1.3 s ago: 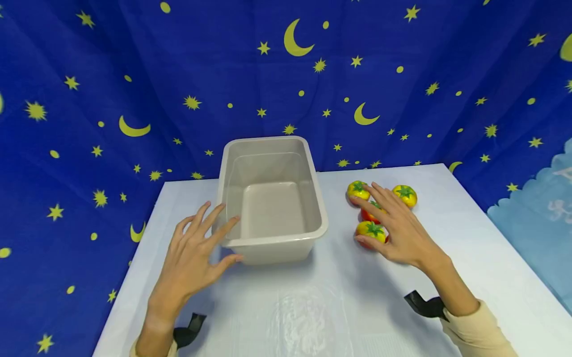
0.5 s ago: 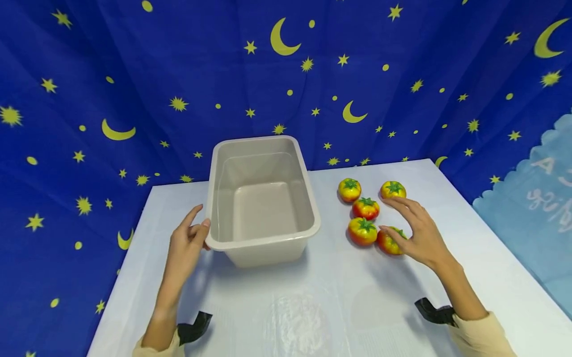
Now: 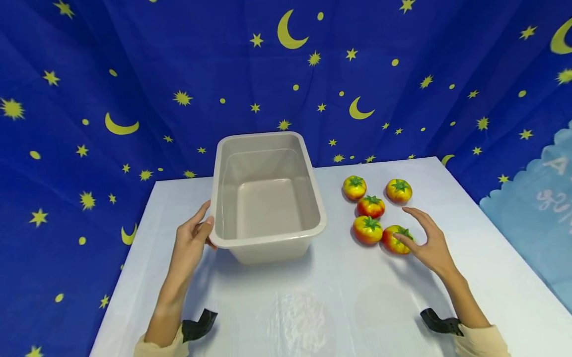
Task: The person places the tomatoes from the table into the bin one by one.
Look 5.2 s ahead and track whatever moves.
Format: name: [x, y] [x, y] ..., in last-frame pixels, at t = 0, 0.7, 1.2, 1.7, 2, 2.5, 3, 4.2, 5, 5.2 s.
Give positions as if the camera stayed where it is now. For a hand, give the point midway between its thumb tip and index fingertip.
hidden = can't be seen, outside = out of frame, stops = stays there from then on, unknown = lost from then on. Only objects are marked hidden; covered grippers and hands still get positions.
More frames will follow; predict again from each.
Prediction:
red and yellow tomato: [397, 239] [397, 239] [398, 239] [400, 237] [400, 224] [371, 202] [333, 180] [284, 231] stops
right hand: [398, 222] [398, 234] [396, 237] [400, 234] [400, 221] [371, 200] [335, 178] [302, 182] [353, 193] [364, 202]

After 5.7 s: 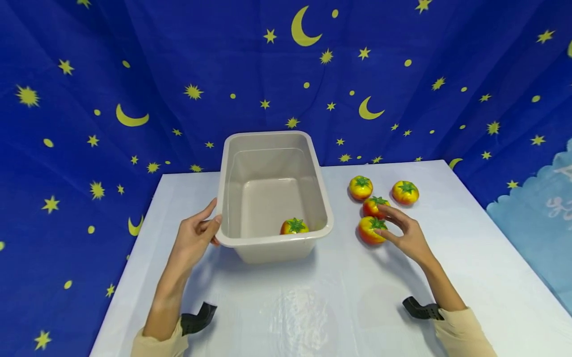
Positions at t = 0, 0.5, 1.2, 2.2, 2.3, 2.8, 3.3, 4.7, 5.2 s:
red and yellow tomato: [372, 230] [373, 230] [373, 229] [347, 176] [341, 171] [305, 169] [297, 179] [276, 187] [276, 187]
right hand: [376, 219] [377, 226] [372, 230] [349, 174] [343, 171] [307, 169] [297, 177] [328, 176] [350, 181]

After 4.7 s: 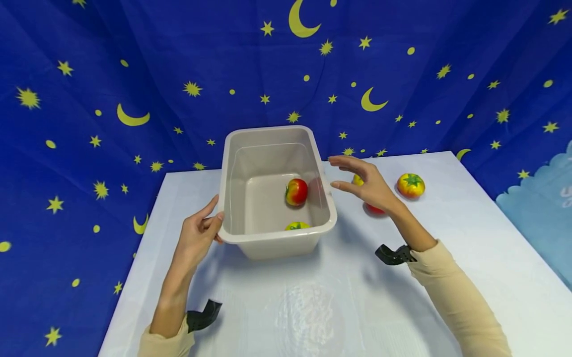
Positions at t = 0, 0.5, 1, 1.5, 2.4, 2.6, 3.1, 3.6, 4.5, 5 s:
red and yellow tomato: [374, 209] [374, 209] [374, 209] [374, 209] [380, 203] [381, 203] [380, 201] [370, 187] [344, 171] [322, 166]
right hand: [329, 171] [352, 175] [370, 184] [376, 188] [378, 198] [376, 200] [376, 197] [365, 184] [341, 168] [320, 164]

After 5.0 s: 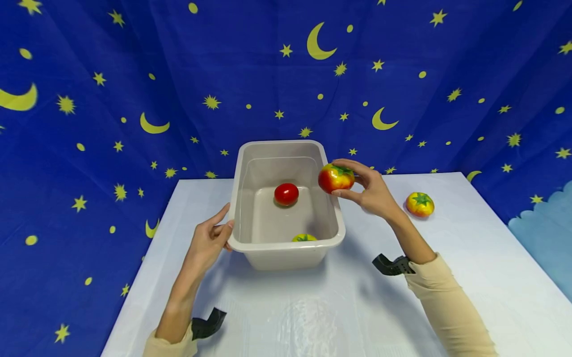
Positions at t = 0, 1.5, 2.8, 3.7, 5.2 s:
red and yellow tomato: [336, 178] [305, 207] [267, 222] stops
right hand: [332, 177] [313, 184] [332, 179] [349, 180] [370, 184]

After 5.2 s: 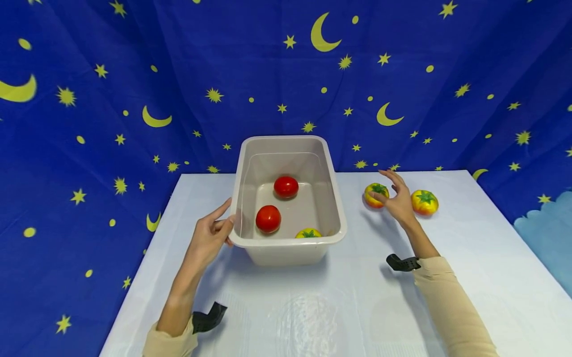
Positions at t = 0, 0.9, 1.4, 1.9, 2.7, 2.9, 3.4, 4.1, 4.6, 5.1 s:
red and yellow tomato: [376, 195] [382, 194] [384, 194] [386, 195] [387, 178] [381, 169] [375, 160] [360, 156] [350, 151] [334, 151]
right hand: [374, 182] [377, 190] [378, 192] [380, 191] [380, 174] [375, 166] [368, 157] [354, 154] [344, 148] [329, 149]

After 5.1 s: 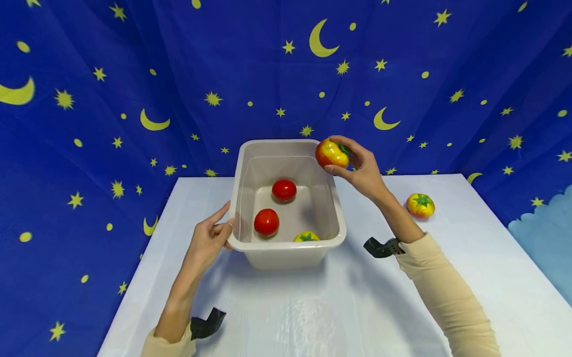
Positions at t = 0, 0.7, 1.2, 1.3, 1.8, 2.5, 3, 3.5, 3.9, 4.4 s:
red and yellow tomato: [333, 155] [322, 158] [320, 160] [319, 162] [314, 175] [286, 228] stops
right hand: [327, 152] [317, 155] [316, 157] [315, 158] [311, 164] [314, 165] [328, 163] [351, 160] [365, 159] [384, 160]

